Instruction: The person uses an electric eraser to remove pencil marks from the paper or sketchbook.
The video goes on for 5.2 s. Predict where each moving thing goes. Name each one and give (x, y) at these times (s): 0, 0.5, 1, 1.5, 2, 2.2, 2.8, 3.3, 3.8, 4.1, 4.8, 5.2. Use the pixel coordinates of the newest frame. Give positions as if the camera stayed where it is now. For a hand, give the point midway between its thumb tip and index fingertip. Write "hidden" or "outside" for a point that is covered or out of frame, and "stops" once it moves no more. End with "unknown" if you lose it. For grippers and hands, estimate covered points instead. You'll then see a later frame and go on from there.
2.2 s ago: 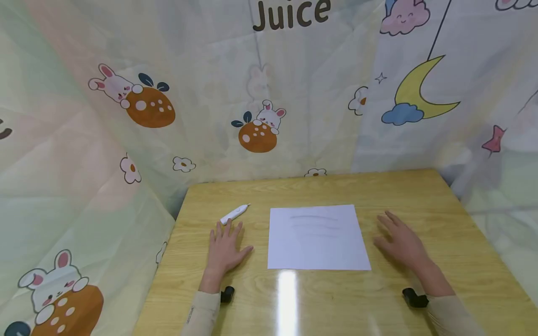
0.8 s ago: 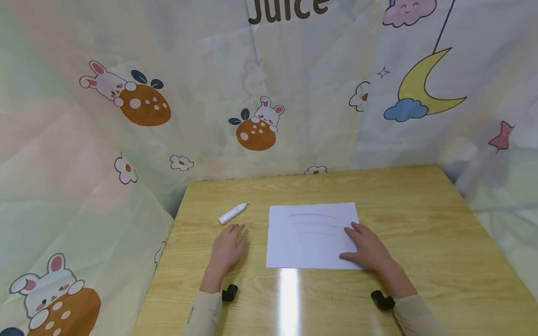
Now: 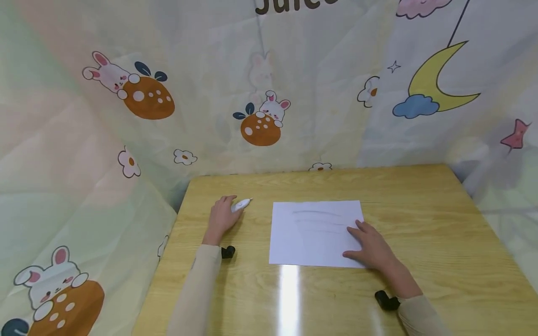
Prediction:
white electric eraser pen: (238, 207) (239, 205) (239, 204) (252, 203) (265, 206) (268, 208) (277, 211) stops
left hand: (241, 204) (242, 206) (242, 206) (258, 202) (273, 204) (276, 208) (285, 213) stops

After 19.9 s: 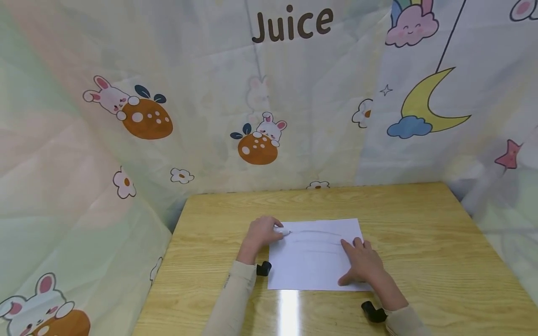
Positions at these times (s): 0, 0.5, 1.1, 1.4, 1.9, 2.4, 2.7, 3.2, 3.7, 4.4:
white electric eraser pen: (279, 231) (280, 231) (284, 229) stops
left hand: (284, 232) (285, 235) (291, 232) stops

